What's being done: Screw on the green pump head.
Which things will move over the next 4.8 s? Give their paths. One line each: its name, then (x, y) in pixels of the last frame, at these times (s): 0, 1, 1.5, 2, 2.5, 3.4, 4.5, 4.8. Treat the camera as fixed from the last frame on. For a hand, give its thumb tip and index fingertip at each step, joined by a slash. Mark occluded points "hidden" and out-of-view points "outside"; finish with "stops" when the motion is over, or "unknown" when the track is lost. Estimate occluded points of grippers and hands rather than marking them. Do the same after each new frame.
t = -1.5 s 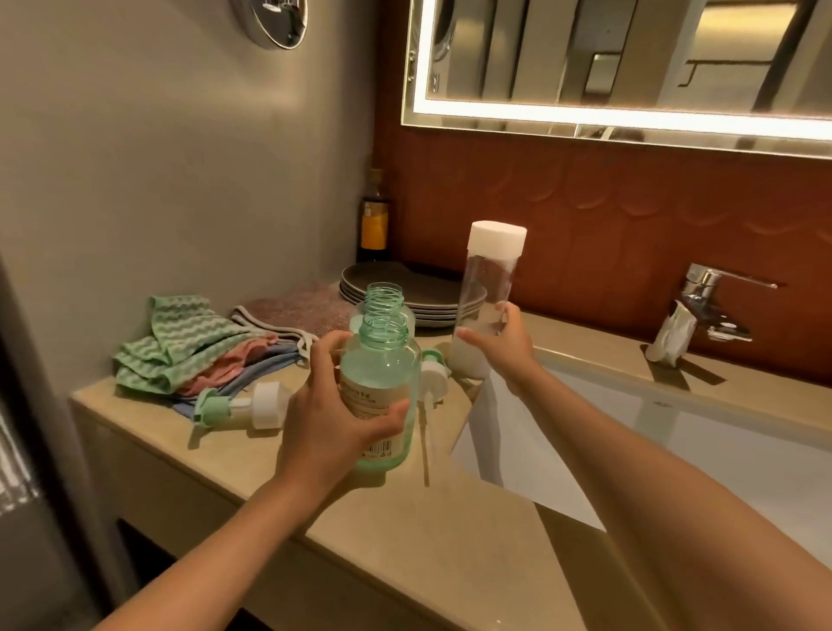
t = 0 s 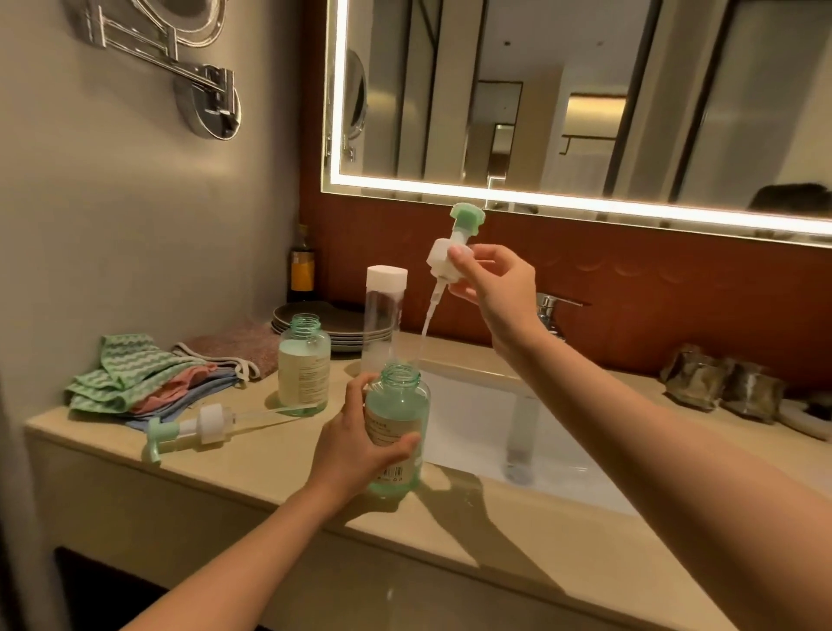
green soap bottle: (397, 432) (399, 430) (400, 431) (399, 431) (399, 430) (397, 427) (385, 422) (363, 392)
green pump head: (450, 256) (406, 345) (401, 359) (402, 355) (402, 354) (402, 353) (393, 347) (368, 325)
left hand: (422, 437)/(382, 375) (414, 435)/(381, 383) (417, 433)/(382, 382) (420, 433)/(382, 382) (419, 433)/(383, 382) (419, 435)/(383, 385) (366, 416)/(338, 378) (256, 396)/(237, 358)
right hand: (453, 247)/(459, 250) (404, 350)/(416, 332) (402, 352)/(416, 352) (389, 353)/(409, 336) (393, 356)/(391, 339) (390, 358)/(382, 349) (366, 361)/(382, 343) (344, 337)/(361, 330)

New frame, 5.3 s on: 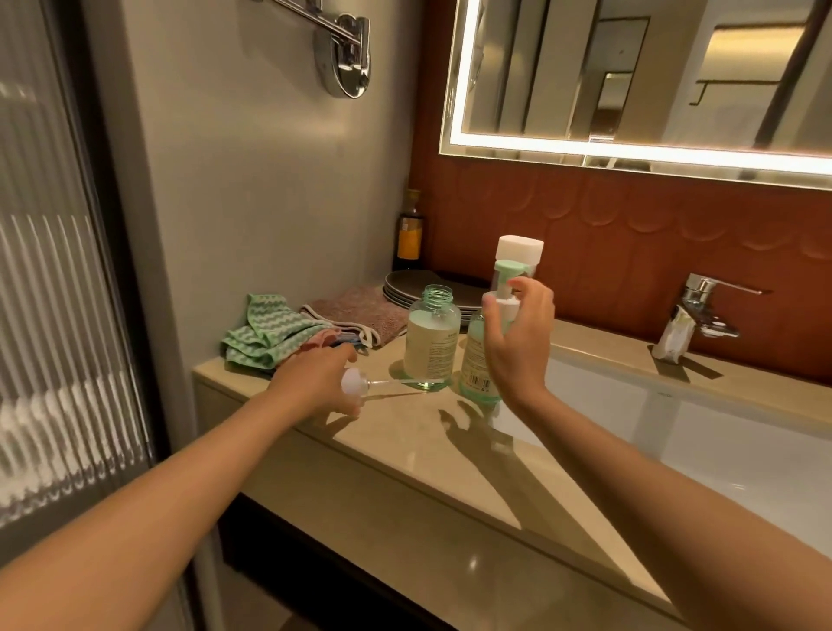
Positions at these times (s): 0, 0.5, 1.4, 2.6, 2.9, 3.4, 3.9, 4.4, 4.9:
green soap bottle: (484, 358) (494, 344) stops
green soap bottle: (432, 341) (426, 342) (456, 387) (503, 418) stops
green pump head: (348, 383) (337, 370) (298, 333) (522, 297) (520, 319) (515, 329) (522, 324) stops
left hand: (364, 406)/(358, 354) (352, 396)/(343, 360) (304, 359)/(300, 314) (483, 324)/(531, 318) (484, 348)/(543, 346) (513, 409)/(463, 321) (526, 419)/(501, 373) stops
right hand: (487, 290)/(506, 279) (410, 310)/(465, 272) (447, 356)/(476, 306) (569, 388)/(594, 343) (575, 392)/(597, 348) (544, 344)/(561, 307) (507, 338)/(519, 324) (513, 331)/(513, 337) (508, 327)/(528, 347)

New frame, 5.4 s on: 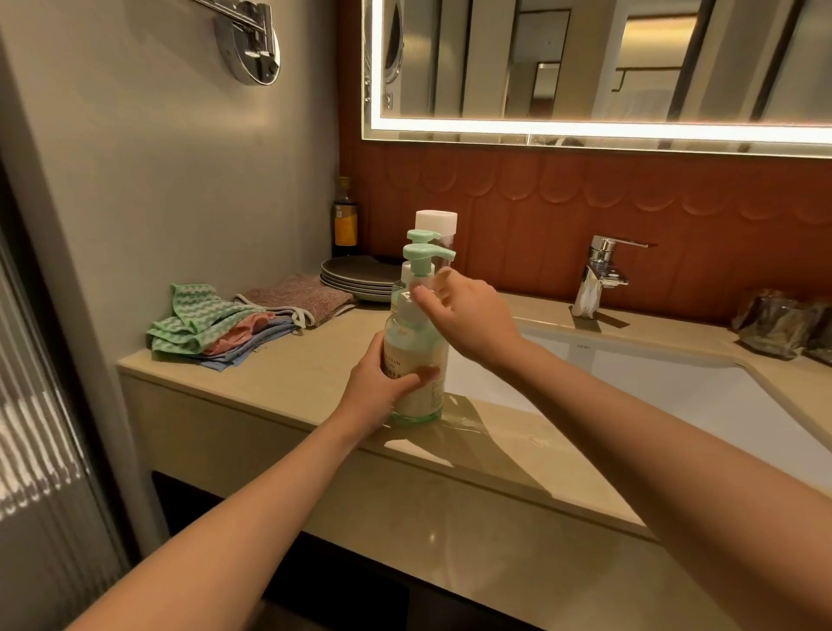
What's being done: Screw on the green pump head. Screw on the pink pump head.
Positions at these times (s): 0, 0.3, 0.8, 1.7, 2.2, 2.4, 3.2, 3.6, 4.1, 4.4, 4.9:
green soap bottle: (415, 366) (415, 367) (415, 365) (415, 366) (387, 352) (378, 346) (454, 376) hidden hidden hidden hidden
green pump head: (421, 277) (423, 277) (422, 276) (421, 277) (391, 279) (378, 274) hidden hidden hidden hidden hidden
left hand: (433, 367)/(412, 331) (433, 368)/(414, 330) (434, 369)/(415, 333) (436, 369)/(411, 334) (418, 347)/(380, 323) (407, 338)/(352, 316) outside/(815, 401) outside outside outside outside
right hand: (410, 281)/(424, 291) (404, 288)/(425, 302) (413, 283)/(427, 306) (406, 281)/(415, 298) (433, 309)/(449, 313) (449, 319)/(464, 318) outside outside outside outside outside

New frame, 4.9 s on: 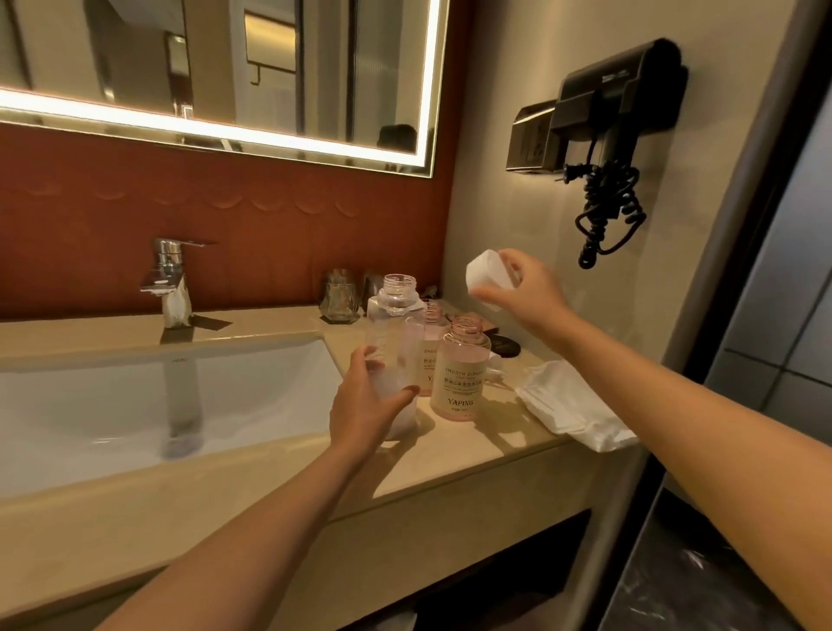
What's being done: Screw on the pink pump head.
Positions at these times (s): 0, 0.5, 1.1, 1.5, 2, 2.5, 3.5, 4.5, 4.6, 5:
tall clear bottle: (394, 354) (391, 356) (393, 356) (393, 356) (395, 355) (395, 354) (396, 355) (393, 341) (394, 336) (398, 322)
white bottle cap: (489, 275) (396, 278) (395, 283) (395, 283) (397, 284) (397, 285) (399, 286) (399, 279) (397, 275) (401, 265)
left hand: (423, 384)/(378, 344) (422, 385)/(377, 345) (420, 385)/(375, 345) (421, 385)/(376, 346) (423, 383)/(375, 344) (423, 385)/(376, 345) (423, 385)/(376, 345) (416, 370)/(363, 317) (417, 363)/(360, 311) (420, 342)/(368, 302)
right hand: (471, 283)/(496, 247) (387, 289)/(382, 257) (368, 275)/(387, 260) (361, 257)/(389, 236) (372, 274)/(379, 238) (381, 289)/(380, 250) (379, 290)/(386, 273) (490, 299)/(507, 329) (498, 331)/(509, 350) (489, 347)/(502, 346)

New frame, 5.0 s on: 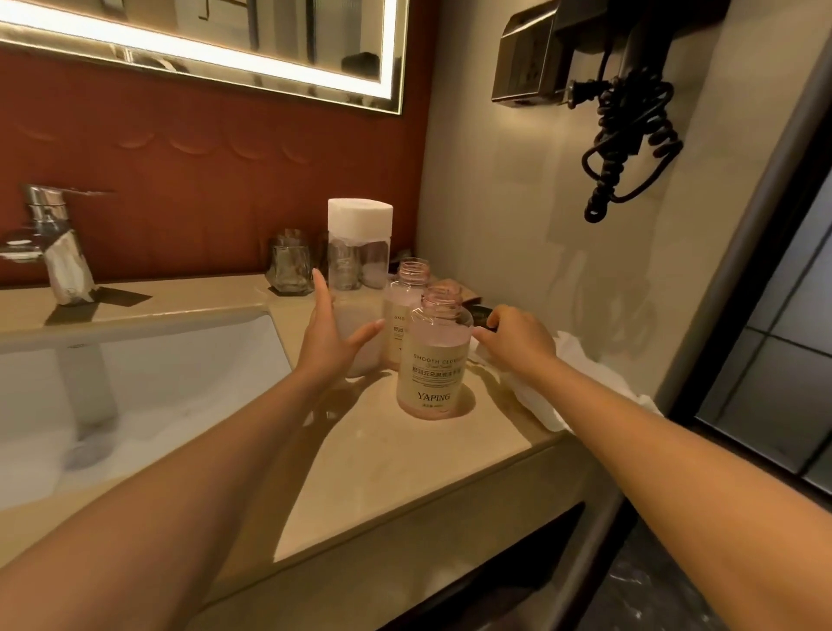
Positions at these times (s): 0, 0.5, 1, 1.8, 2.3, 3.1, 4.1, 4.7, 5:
tall clear bottle: (356, 294) (335, 296) stops
pink soap bottle: (434, 355) (438, 353) (421, 367) (390, 370) (391, 381) stops
pink pump head: hidden (479, 342) (465, 239) (393, 261) (393, 292) stops
left hand: (385, 319)/(317, 268) (482, 359)/(423, 293) (460, 376)/(404, 300) (427, 393)/(372, 330) stops
right hand: (472, 323)/(487, 321) (467, 349)/(473, 327) (447, 247)/(466, 234) (372, 274)/(405, 243) (375, 314)/(404, 282) (388, 288)/(378, 296) (372, 294)/(391, 311) (377, 280)/(391, 288) (384, 287)/(384, 312)

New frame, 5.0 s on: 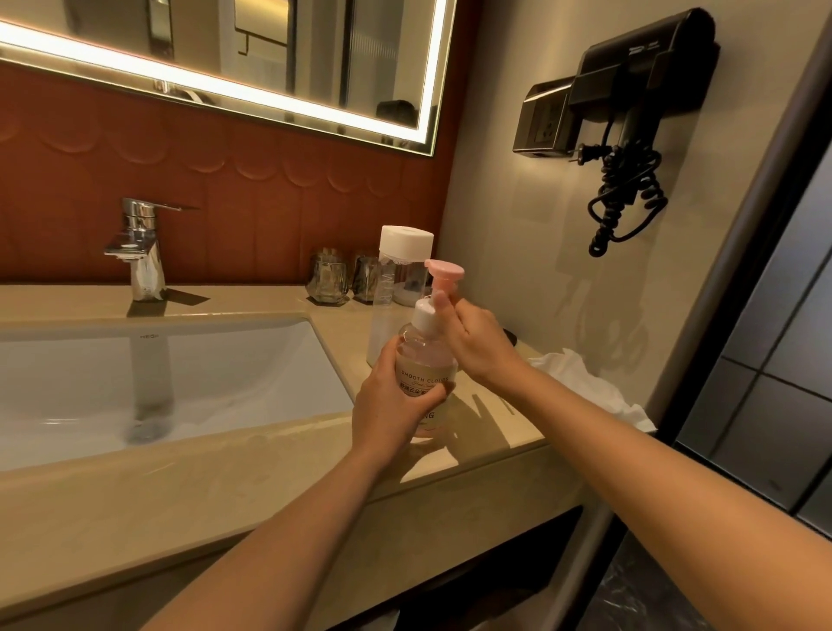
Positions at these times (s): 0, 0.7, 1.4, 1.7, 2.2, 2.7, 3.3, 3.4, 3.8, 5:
pink soap bottle: (425, 373) (424, 375) (421, 375) (422, 376) (404, 361) (391, 341) (388, 332) stops
pink pump head: (435, 297) (436, 298) (433, 300) (434, 298) (415, 289) (399, 274) stops
pink soap bottle: (462, 301) (462, 301) (462, 301) (462, 301) (462, 301) (446, 321) (447, 357) (444, 363) (446, 358) (443, 340)
pink pump head: hidden hidden hidden hidden (471, 353) (471, 353) (471, 353) (471, 353) (472, 354) (497, 182)
left hand: (453, 379)/(408, 330) (450, 381)/(405, 328) (451, 382)/(405, 328) (453, 380)/(407, 329) (432, 362)/(395, 316) (413, 340)/(381, 305) (423, 357)/(367, 317) (439, 368)/(383, 321) (452, 375)/(415, 332) (458, 375)/(418, 327)
right hand: (430, 296)/(425, 317) (415, 300)/(436, 321) (419, 301)/(421, 306) (432, 293)/(427, 300) (493, 297)/(475, 309) (438, 288)/(459, 277) (453, 300)/(442, 309) (475, 294)/(458, 313) (477, 362)/(493, 370) (485, 176)/(505, 175)

